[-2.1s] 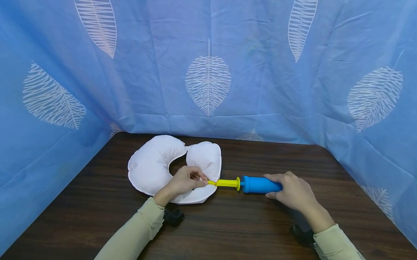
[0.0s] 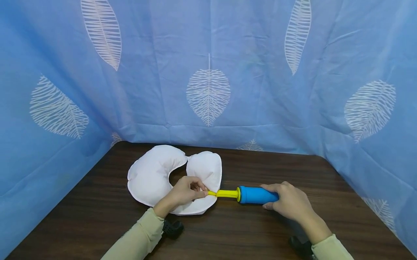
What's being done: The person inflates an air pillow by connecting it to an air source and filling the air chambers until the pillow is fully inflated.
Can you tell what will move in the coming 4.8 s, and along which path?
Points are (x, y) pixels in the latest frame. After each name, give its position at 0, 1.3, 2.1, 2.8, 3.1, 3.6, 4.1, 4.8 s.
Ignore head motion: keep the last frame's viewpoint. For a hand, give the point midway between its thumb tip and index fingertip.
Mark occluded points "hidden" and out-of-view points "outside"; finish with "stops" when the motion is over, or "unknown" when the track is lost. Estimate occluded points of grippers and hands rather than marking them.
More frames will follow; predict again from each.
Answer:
blue and yellow hand air pump: (249, 194) (273, 194) (250, 195) (273, 193) (272, 193) (250, 195) (255, 195) (270, 193)
right hand: (267, 197) (294, 194) (268, 197) (295, 192) (293, 193) (268, 197) (274, 196) (290, 193)

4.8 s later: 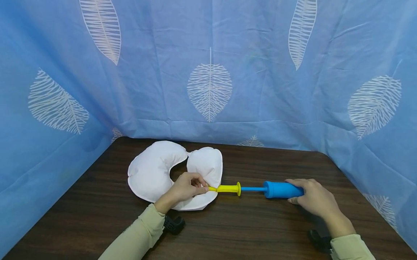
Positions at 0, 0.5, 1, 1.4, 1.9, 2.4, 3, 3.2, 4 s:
blue and yellow hand air pump: (271, 190) (253, 191) (251, 191) (260, 190) (267, 189) (255, 190) (251, 190) (252, 191) (271, 190)
right hand: (291, 189) (271, 192) (269, 193) (280, 191) (287, 189) (274, 192) (269, 192) (271, 192) (291, 189)

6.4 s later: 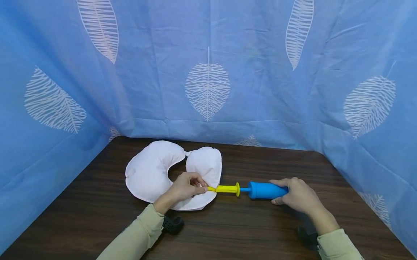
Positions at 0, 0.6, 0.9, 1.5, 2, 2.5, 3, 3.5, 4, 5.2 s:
blue and yellow hand air pump: (257, 190) (249, 190) (250, 191) (268, 189) (273, 189) (266, 189) (248, 191) (250, 191) (260, 190) (277, 190)
right hand: (276, 191) (265, 192) (267, 192) (288, 189) (295, 189) (286, 189) (264, 192) (266, 192) (279, 189) (300, 188)

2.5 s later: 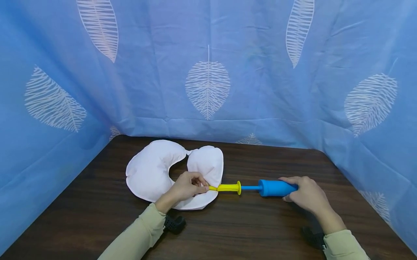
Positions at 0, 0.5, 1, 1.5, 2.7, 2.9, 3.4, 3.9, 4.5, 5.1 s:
blue and yellow hand air pump: (267, 188) (249, 190) (250, 190) (260, 188) (278, 188) (278, 189) (279, 188) (283, 188) (276, 188) (252, 189)
right hand: (287, 187) (265, 191) (267, 191) (280, 188) (300, 187) (301, 187) (302, 187) (306, 187) (297, 188) (269, 191)

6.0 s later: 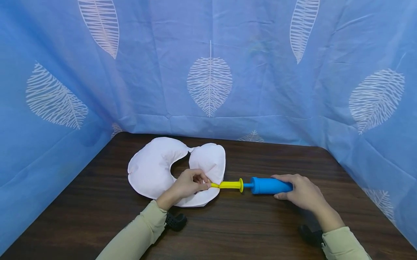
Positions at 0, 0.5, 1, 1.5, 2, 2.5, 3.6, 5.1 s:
blue and yellow hand air pump: (259, 186) (274, 184) (280, 184) (268, 185) (252, 186) (252, 186) (268, 184) (253, 185)
right hand: (277, 186) (295, 184) (302, 183) (288, 185) (269, 188) (271, 187) (288, 183) (270, 186)

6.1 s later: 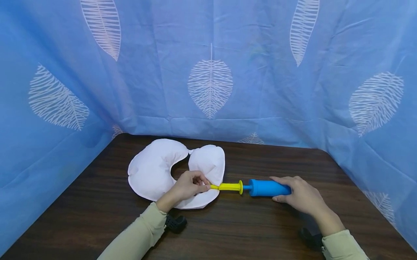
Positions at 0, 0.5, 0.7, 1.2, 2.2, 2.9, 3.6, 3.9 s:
blue and yellow hand air pump: (258, 188) (270, 188) (269, 188) (266, 189) (253, 190) (277, 190) (269, 190) (258, 190)
right hand: (276, 188) (290, 187) (290, 187) (284, 189) (268, 191) (299, 189) (292, 190) (278, 190)

